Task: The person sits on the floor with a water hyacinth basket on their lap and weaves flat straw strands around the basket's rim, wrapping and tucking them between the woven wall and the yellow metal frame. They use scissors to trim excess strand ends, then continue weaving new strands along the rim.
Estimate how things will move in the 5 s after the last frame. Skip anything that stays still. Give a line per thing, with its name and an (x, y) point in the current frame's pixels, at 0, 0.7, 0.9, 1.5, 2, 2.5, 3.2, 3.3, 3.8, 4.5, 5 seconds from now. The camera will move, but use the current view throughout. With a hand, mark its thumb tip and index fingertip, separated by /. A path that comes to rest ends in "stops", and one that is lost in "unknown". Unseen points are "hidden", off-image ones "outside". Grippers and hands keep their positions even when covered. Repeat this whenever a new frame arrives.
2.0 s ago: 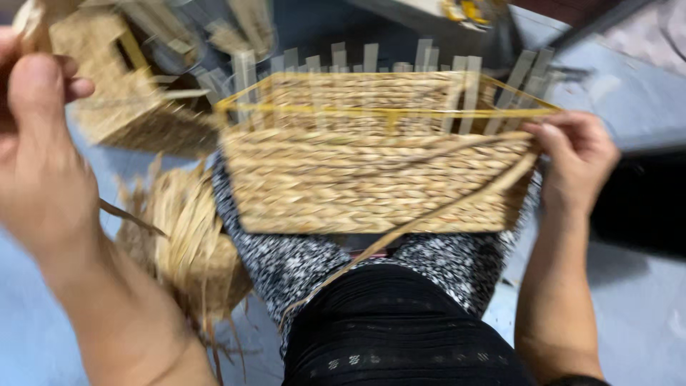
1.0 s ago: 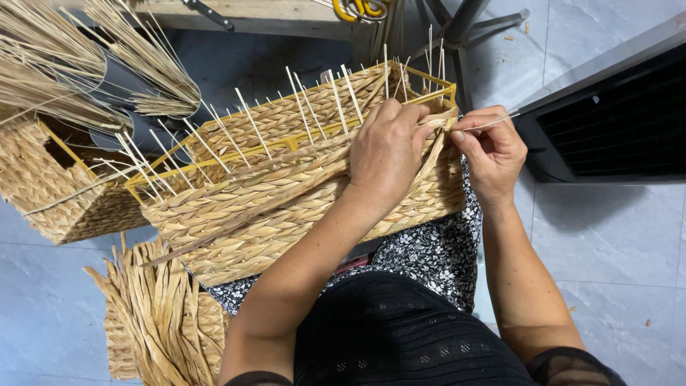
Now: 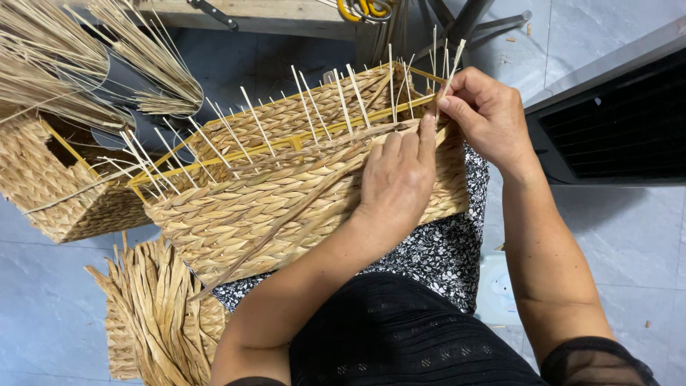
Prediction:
long flat straw weaving strands: (316, 188) (276, 171) (253, 153) (296, 83) (308, 161) (365, 216) (294, 201) (288, 197) (253, 163) (288, 157) (258, 183)
left hand: (415, 162)/(424, 112) (404, 133)/(398, 120) (406, 138)/(397, 124) (414, 119)/(408, 128) (416, 153)/(418, 130) (372, 145)/(360, 142) (396, 138)/(395, 130) (395, 135)/(392, 132) (385, 144)/(373, 127) (392, 123)/(394, 120) (365, 141)/(352, 125)
right hand: (443, 97)/(445, 98) (420, 128)/(417, 110) (419, 119)/(422, 109) (429, 110)/(428, 102) (421, 108)/(416, 103) (421, 113)/(419, 110) (422, 109)/(420, 105) (433, 100)/(428, 96) (400, 122)/(404, 113) (414, 109)/(415, 103) (400, 123)/(396, 117)

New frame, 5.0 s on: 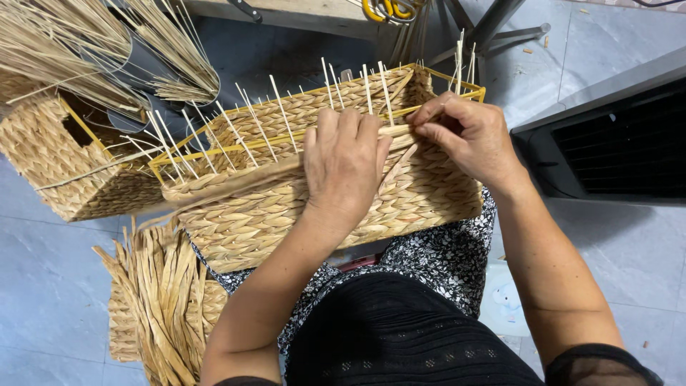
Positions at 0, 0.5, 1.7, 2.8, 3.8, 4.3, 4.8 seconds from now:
long flat straw weaving strands: (279, 174) (263, 188) (282, 104) (270, 166) (270, 199) (245, 181) (301, 60)
left hand: (389, 140)/(378, 123) (375, 142)/(358, 132) (395, 150)/(379, 141) (363, 147)/(351, 140) (365, 153)/(377, 133) (382, 158)/(361, 147) (373, 124)/(375, 119)
right hand: (422, 125)/(419, 118) (421, 115)/(428, 113) (404, 127)/(409, 115) (398, 133)/(396, 124) (425, 108)/(419, 106) (379, 135)/(381, 123) (393, 122)/(392, 118)

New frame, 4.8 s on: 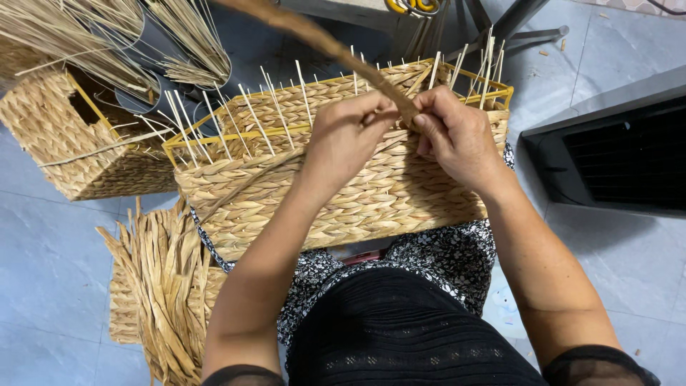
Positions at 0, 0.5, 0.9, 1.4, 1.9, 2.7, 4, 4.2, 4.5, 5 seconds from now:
long flat straw weaving strands: (327, 45) (269, 181) (342, 163) (282, 172) (267, 166) (286, 98) (261, 178) (268, 180) (273, 175) (273, 177)
left hand: (397, 116)/(399, 110) (359, 143)/(343, 125) (339, 154)/(321, 158) (367, 142)/(371, 133) (367, 143)/(361, 130) (372, 116)/(373, 115) (342, 156)/(333, 152) (365, 170)/(351, 163) (359, 154)/(355, 154) (353, 160)/(360, 135)
right hand: (416, 115)/(416, 110) (398, 132)/(395, 119) (403, 122)/(407, 119) (410, 114)/(413, 114) (380, 148)/(379, 123) (393, 121)/(395, 113) (384, 123)/(388, 120) (382, 123)/(387, 120) (382, 123)/(388, 120) (397, 119)/(395, 117)

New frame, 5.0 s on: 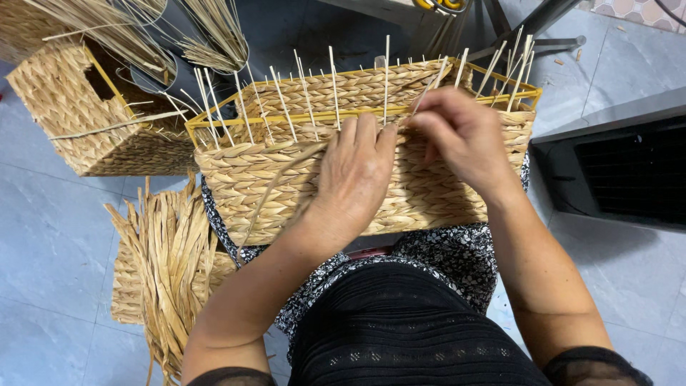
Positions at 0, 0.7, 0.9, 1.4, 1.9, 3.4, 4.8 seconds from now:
long flat straw weaving strands: (295, 163) (298, 59) (355, 52) (281, 86) (348, 154) (297, 107) (352, 168)
left hand: (375, 152)/(386, 127) (383, 127)/(374, 121) (383, 113)/(387, 110) (376, 135)/(367, 110) (334, 145)/(317, 152) (354, 148)/(344, 136) (362, 125)/(363, 117)
right hand: (424, 113)/(422, 112) (391, 120)/(399, 115) (399, 117)/(403, 111) (394, 117)/(388, 111) (395, 114)/(401, 116) (375, 120)/(381, 109) (391, 125)/(393, 96)

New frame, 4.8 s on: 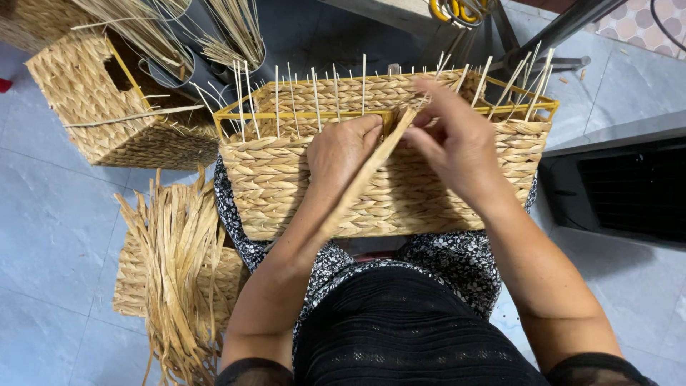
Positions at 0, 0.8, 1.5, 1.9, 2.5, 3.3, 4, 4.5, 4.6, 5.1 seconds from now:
woven basket with yellow frame and upright stakes: (384, 157) (380, 156) (376, 159) (374, 157) (378, 160) (378, 160) (390, 166) (395, 170) stops
long flat straw weaving strands: (364, 172) (367, 176) (355, 162) (363, 161) (348, 156) (332, 175) (332, 175) (295, 187) (279, 191) (300, 114)
left hand: (379, 129)/(381, 122) (354, 131)/(357, 133) (325, 137)/(337, 149) (358, 152)/(351, 147) (317, 157)/(318, 151) (244, 192)/(229, 174) (324, 247)/(320, 235) (372, 173)/(367, 164) (372, 171)/(365, 162) (376, 153)/(366, 145)
right hand: (410, 130)/(415, 102) (426, 124)/(430, 122) (618, 150)/(598, 138) (569, 147)/(561, 144) (566, 144)/(559, 143) (557, 140)/(556, 133) (567, 134)/(571, 126) (423, 166)/(419, 148) (397, 167)/(392, 144) (391, 147)/(395, 137)

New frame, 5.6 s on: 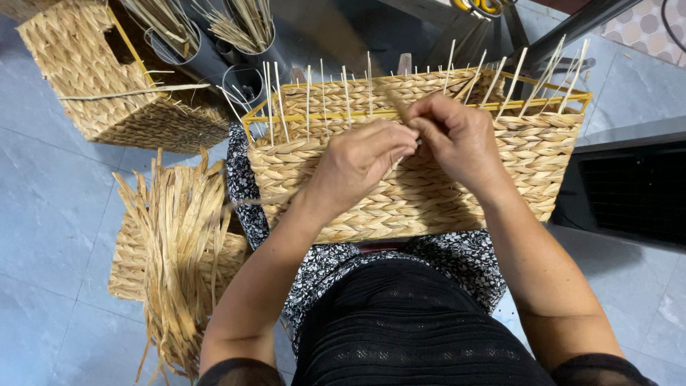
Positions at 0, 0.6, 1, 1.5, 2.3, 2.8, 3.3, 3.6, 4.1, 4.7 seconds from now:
long flat straw weaving strands: (391, 102) (308, 163) (309, 163) (348, 190) (283, 153) (306, 89) (301, 51) (302, 146) (336, 156) (283, 156)
left hand: (413, 151)/(417, 140) (378, 160)/(367, 142) (381, 143)/(383, 138) (388, 143)/(395, 171) (371, 144)/(366, 135) (374, 139)/(363, 129) (375, 126)/(382, 128) (367, 146)/(355, 115) (339, 151)/(331, 140) (344, 147)/(347, 137)
right hand: (413, 121)/(411, 118) (401, 122)/(406, 117) (400, 123)/(406, 120) (399, 124)/(403, 121) (404, 126)/(397, 115) (384, 128)/(385, 122) (391, 121)/(389, 118) (381, 128)/(377, 126) (380, 121)/(384, 117) (367, 140)/(365, 124)

